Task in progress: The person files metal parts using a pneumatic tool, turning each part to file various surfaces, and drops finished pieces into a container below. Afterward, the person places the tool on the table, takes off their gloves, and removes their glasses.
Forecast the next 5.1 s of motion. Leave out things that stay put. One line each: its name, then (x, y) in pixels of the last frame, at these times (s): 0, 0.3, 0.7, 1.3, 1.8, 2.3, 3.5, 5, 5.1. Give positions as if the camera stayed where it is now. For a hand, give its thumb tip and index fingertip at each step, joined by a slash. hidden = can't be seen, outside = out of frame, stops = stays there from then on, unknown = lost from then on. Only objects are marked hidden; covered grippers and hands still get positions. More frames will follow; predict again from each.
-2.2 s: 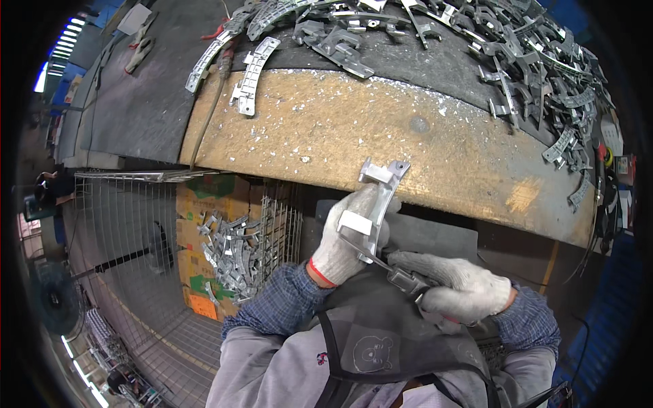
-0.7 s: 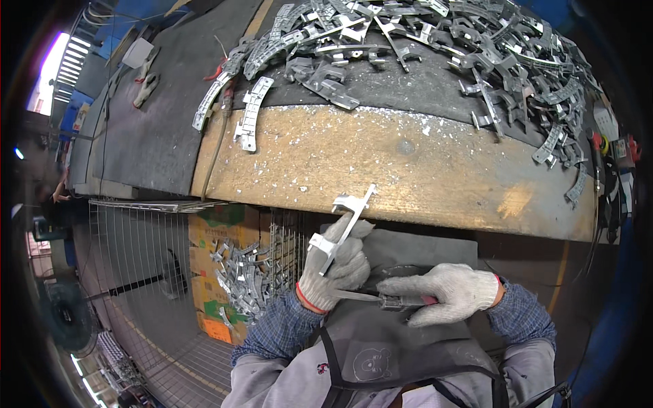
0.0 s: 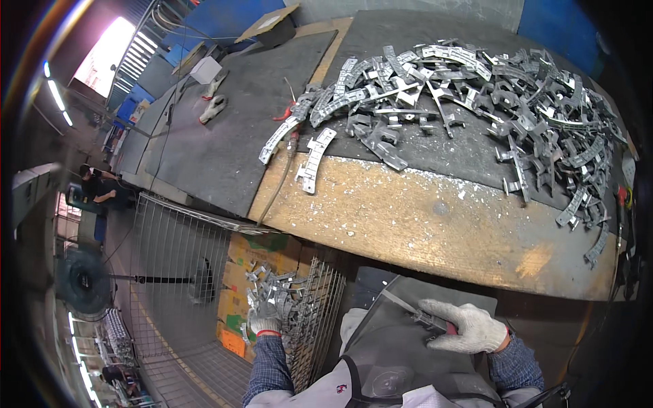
curved metal bracket: (314, 159) (314, 159) (331, 164) (352, 171) (338, 170) (414, 282) (396, 306) (413, 296) (414, 296)
pneumatic file tool: (426, 318) (426, 319) (451, 309) (448, 310) (445, 310) (477, 293) (452, 349) (442, 313) (441, 312)
left hand: (254, 305)/(260, 298) (291, 251)/(290, 243) (320, 154)/(307, 145) (354, 177)/(339, 166) (342, 191)/(335, 186) (414, 290)/(424, 290) (389, 298)/(391, 291) (399, 274)/(424, 284) (399, 274)/(424, 284)
right hand: (429, 348)/(423, 304) (429, 349)/(423, 303) (449, 338)/(447, 293) (450, 336)/(444, 295) (442, 340)/(451, 291) (465, 321)/(483, 276) (456, 370)/(456, 337) (438, 339)/(449, 299) (437, 339)/(448, 300)

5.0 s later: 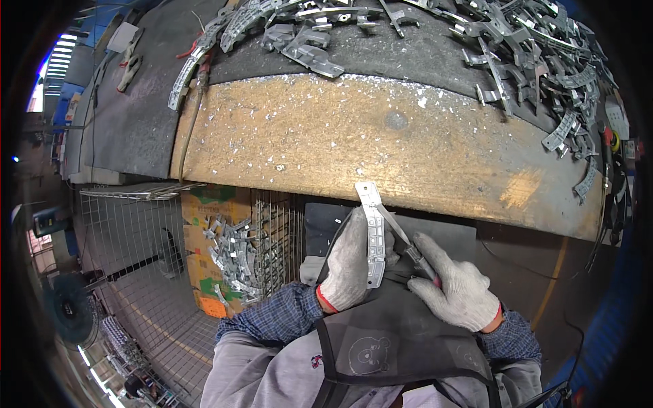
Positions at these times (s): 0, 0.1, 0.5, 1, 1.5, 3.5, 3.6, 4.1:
curved metal bracket: (375, 235) (376, 234) (379, 233) (383, 234) (367, 250) (356, 251) (354, 248) (360, 246)
pneumatic file tool: (414, 254) (413, 253) (415, 251) (408, 246) (410, 252) (410, 278) (406, 291) (400, 292)
left hand: (353, 210)/(387, 218) (354, 209)/(387, 218) (357, 208)/(386, 221) (365, 210)/(390, 215) (353, 219)/(379, 233) (344, 226)/(371, 230) (334, 226)/(360, 228) (319, 220)/(367, 225)
right hand: (413, 287)/(421, 236) (413, 287)/(420, 236) (411, 282)/(420, 230) (412, 272)/(412, 226) (414, 281)/(413, 233) (418, 314)/(401, 265) (418, 321)/(402, 271) (410, 319)/(399, 271)

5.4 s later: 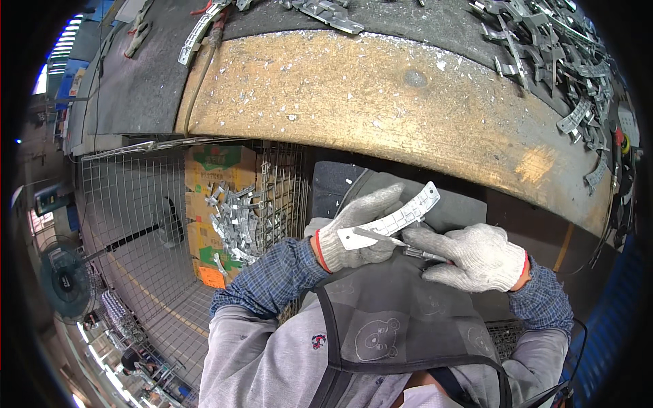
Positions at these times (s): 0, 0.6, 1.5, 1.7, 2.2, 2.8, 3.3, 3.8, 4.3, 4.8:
curved metal bracket: (394, 221) (393, 226) (402, 223) (390, 97) (376, 98) (405, 116) (405, 113) (405, 114) (400, 98) (399, 107)
pneumatic file tool: (414, 251) (421, 259) (425, 257) (446, 218) (456, 200) (464, 190) (466, 172) (450, 197) (445, 186) (425, 212)
left hand: (386, 185)/(429, 208) (385, 181)/(409, 220) (406, 203)/(411, 202) (373, 127)/(389, 96) (390, 175)/(397, 141) (397, 132)/(396, 112) (397, 128)/(398, 110) (396, 127)/(398, 109) (397, 115)/(395, 98) (394, 120)/(387, 109)
right hand: (427, 279)/(408, 235) (439, 289)/(423, 248) (433, 291)/(421, 238) (439, 266)/(449, 202) (446, 239)/(466, 183) (454, 221)/(473, 171) (455, 202)/(477, 155) (439, 228)/(458, 174) (434, 224)/(452, 162) (420, 246)/(430, 191)

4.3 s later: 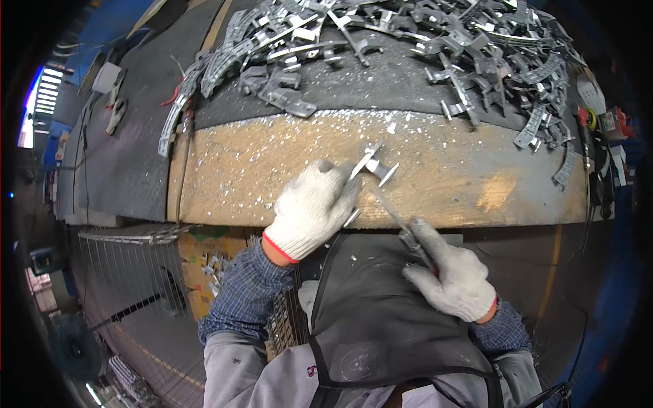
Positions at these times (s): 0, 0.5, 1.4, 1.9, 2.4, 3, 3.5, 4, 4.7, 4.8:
curved metal bracket: (358, 170) (359, 179) (330, 197) (349, 192) stops
pneumatic file tool: (410, 241) (398, 264) (414, 251) (419, 228) (409, 219) (409, 217) (401, 219) (398, 241) (403, 216) (406, 209)
left hand: (357, 188)/(354, 171) (355, 193)/(349, 181) (315, 199)/(315, 174) (338, 200)/(347, 176) (340, 200)/(350, 176) (335, 198)/(349, 175) (338, 199)/(348, 175) (335, 199)/(346, 176) (336, 196)/(351, 165) (334, 196)/(351, 165)
right hand: (406, 274)/(413, 218) (399, 294)/(400, 244) (410, 285)/(415, 233) (425, 264)/(424, 215) (425, 250)/(414, 216) (422, 251)/(414, 212) (415, 255)/(410, 216) (406, 269)/(396, 228) (424, 248)/(412, 217) (426, 247)/(415, 215)

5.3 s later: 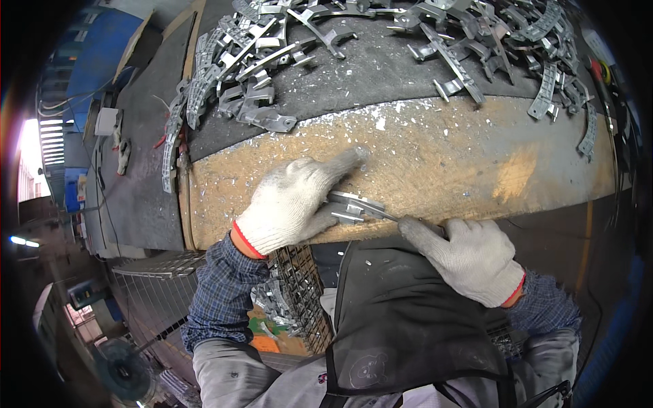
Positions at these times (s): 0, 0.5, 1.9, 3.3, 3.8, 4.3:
curved metal bracket: (346, 205) (346, 206) (354, 227) (338, 174) (346, 215) (355, 210)
pneumatic file tool: (401, 221) (400, 220) (408, 248) (444, 255) (437, 262) (423, 239)
left hand: (336, 213)/(354, 155) (336, 212)/(358, 155) (337, 229)/(356, 202) (313, 204)/(332, 181) (341, 223)/(348, 190) (345, 219)/(351, 187)
right hand: (432, 246)/(411, 223) (432, 243)/(407, 223) (422, 271)/(403, 232) (440, 293)/(445, 241) (439, 296)/(441, 237) (426, 273)/(419, 222)

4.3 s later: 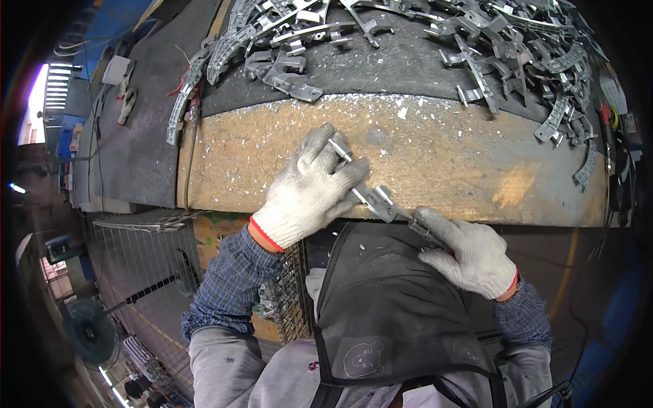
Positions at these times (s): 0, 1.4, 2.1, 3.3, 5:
curved metal bracket: (362, 190) (354, 194) (356, 193) (359, 190) (376, 199)
pneumatic file tool: (422, 230) (418, 255) (415, 254) (416, 247) (450, 195)
left hand: (350, 198)/(363, 166) (340, 203)/(363, 168) (339, 203)/(361, 168) (348, 202)/(365, 168) (362, 211)/(360, 174)
right hand: (421, 262)/(421, 212) (421, 283)/(419, 235) (418, 281)/(415, 234) (418, 275)/(418, 226) (450, 236)/(455, 190)

